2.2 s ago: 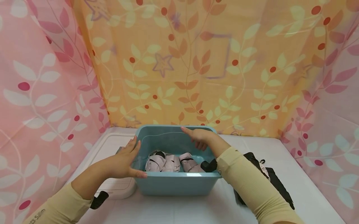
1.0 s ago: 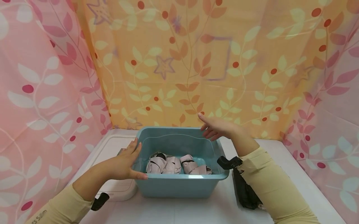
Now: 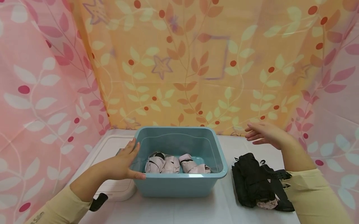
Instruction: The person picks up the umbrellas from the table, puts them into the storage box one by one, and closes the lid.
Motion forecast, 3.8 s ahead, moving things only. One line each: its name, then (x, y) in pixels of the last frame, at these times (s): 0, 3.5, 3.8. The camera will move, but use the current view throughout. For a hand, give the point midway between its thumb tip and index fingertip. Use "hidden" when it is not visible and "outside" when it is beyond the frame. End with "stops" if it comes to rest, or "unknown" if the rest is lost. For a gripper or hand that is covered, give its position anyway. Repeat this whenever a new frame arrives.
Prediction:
small black folded umbrella: (279, 189) (269, 145) (248, 135)
right hand: (247, 128) (269, 139) (246, 131)

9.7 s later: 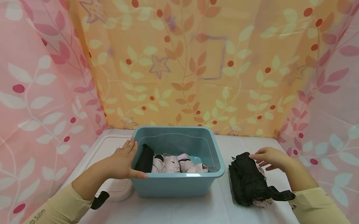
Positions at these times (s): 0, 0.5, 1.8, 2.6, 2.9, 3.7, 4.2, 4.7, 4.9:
bulky black folded umbrella: (251, 177) (251, 177) (250, 152) (207, 132) (192, 132) (173, 142) (166, 149) (161, 158) (161, 158)
right hand: (252, 159) (252, 170) (250, 145) (209, 122) (193, 122) (172, 135) (162, 141) (161, 132) (162, 127)

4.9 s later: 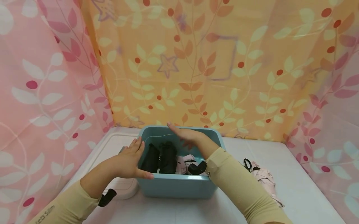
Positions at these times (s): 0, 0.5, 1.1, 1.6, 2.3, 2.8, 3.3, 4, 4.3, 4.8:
pale pink folded umbrella: (265, 183) (265, 183) (265, 183) (265, 183) (265, 183) (265, 183) (265, 183) (267, 190) (267, 190) (269, 172)
right hand: (169, 127) (170, 124) (189, 114) (225, 114) (254, 141) (262, 166) (270, 182) (260, 185) (261, 183) (267, 164)

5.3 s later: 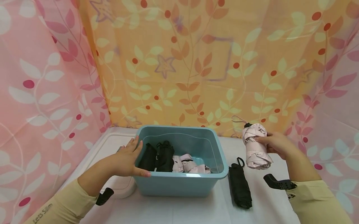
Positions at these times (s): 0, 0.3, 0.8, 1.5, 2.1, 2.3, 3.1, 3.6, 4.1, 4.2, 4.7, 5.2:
pale pink folded umbrella: (256, 146) (245, 138) (219, 132) (188, 142) (185, 150) (183, 152) (185, 160) stops
right hand: (256, 137) (244, 128) (217, 124) (186, 136) (182, 144) (182, 141) (186, 124) (192, 122) (216, 121) (220, 122) (234, 136) (240, 161)

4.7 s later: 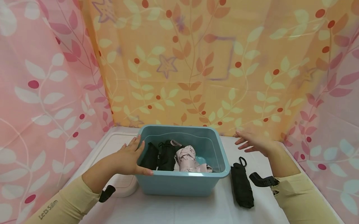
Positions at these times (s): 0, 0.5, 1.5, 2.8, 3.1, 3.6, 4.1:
black folded umbrella with thick loop: (242, 185) (242, 185) (241, 186) (236, 139) (221, 134) (204, 143) (204, 147)
right hand: (235, 136) (242, 160) (242, 180) (234, 132) (218, 126) (200, 135) (200, 141)

